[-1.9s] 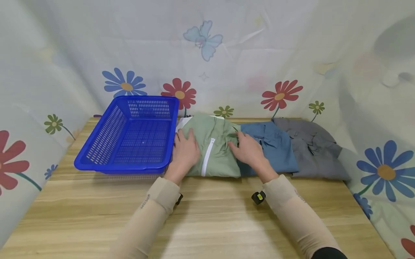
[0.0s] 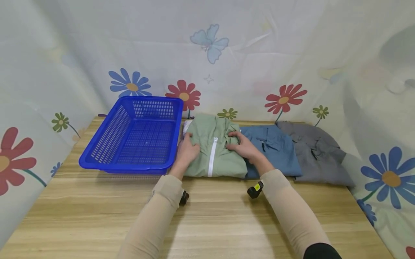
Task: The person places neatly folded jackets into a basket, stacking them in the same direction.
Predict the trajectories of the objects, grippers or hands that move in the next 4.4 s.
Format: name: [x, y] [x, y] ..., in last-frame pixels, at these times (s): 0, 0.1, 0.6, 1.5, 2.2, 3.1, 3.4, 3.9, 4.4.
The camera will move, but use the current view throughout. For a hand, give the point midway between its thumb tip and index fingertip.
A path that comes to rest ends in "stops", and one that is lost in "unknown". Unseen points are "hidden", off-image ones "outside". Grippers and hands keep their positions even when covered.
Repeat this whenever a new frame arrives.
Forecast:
light green folded jacket: [215, 147] [216, 147] [220, 147] [219, 138] [190, 127] [151, 126] [143, 128] [137, 131] [147, 131]
left hand: [191, 138] [192, 136] [198, 137] [194, 128] [166, 118] [134, 117] [127, 120] [122, 125] [131, 124]
right hand: [222, 140] [223, 138] [227, 140] [228, 129] [203, 120] [168, 119] [161, 121] [155, 123] [165, 124]

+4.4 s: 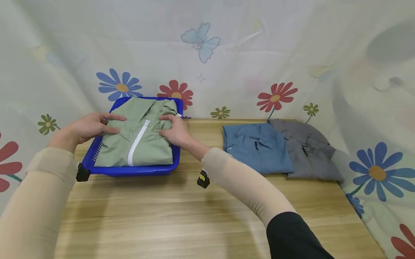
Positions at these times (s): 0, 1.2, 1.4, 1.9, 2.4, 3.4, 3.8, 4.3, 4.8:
light green folded jacket: [139, 133] [148, 140] stops
blue folded jacket: [257, 148] [257, 148] [257, 148] [257, 148] [257, 148] [246, 151] [234, 153] [230, 154] [231, 153]
left hand: [122, 126] [146, 124] [157, 127] [181, 139] [201, 148] [210, 151] [206, 147] [204, 145] [206, 144]
right hand: [157, 125] [177, 128] [183, 131] [204, 145] [230, 146] [239, 148] [228, 149] [239, 144] [246, 145]

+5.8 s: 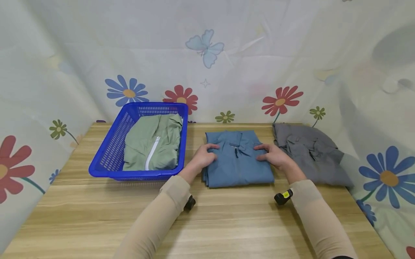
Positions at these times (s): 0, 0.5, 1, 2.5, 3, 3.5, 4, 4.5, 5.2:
blue folded jacket: [237, 159] [237, 160] [239, 158] [204, 134] [191, 130] [174, 129] [158, 132] [148, 135] [147, 140]
left hand: [213, 152] [213, 152] [213, 148] [177, 125] [165, 122] [149, 121] [136, 124] [126, 126] [122, 121]
right hand: [250, 152] [250, 154] [251, 149] [222, 125] [211, 121] [195, 120] [181, 122] [171, 125] [179, 124]

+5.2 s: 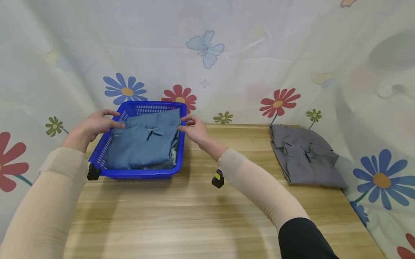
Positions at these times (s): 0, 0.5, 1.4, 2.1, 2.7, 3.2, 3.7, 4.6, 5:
gray folded jacket: [305, 155] [305, 155] [305, 155] [305, 155] [306, 155] hidden hidden [266, 154] [254, 155]
left hand: [120, 119] [131, 121] [161, 131] [175, 136] [201, 152] [213, 173] [214, 176] [214, 163] [213, 157]
right hand: [178, 124] [195, 128] [222, 142] [268, 136] [295, 141] unknown

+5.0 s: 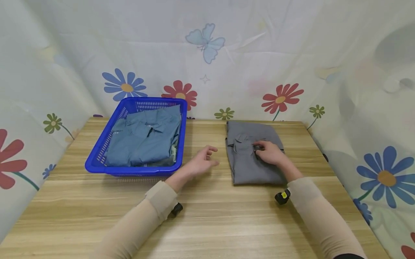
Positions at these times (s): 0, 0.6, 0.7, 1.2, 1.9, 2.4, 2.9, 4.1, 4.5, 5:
gray folded jacket: [255, 153] [242, 156] [242, 156] [243, 157] [243, 157] [242, 159] [242, 160] [243, 158] [241, 155] [231, 145]
left hand: [214, 155] [214, 150] [213, 150] [214, 146] [219, 146] [222, 147] [220, 150] [218, 144] [214, 138] [203, 129]
right hand: [250, 146] [238, 149] [238, 148] [257, 144] [254, 150] [254, 151] [254, 151] [256, 144] [255, 139] [247, 129]

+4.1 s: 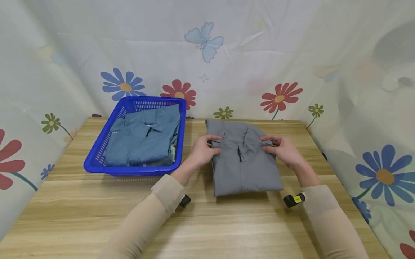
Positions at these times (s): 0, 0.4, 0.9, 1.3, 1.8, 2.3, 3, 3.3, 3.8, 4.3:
gray folded jacket: [243, 158] [240, 153] [230, 144] [218, 137] [198, 129] [175, 124] [148, 126] [143, 128] [141, 133] [142, 133]
left hand: [217, 143] [213, 138] [203, 128] [191, 119] [171, 110] [152, 106] [129, 107] [125, 109] [124, 121] [123, 114]
right hand: [255, 143] [254, 138] [246, 128] [237, 121] [219, 112] [198, 108] [172, 108] [167, 111] [165, 122] [168, 119]

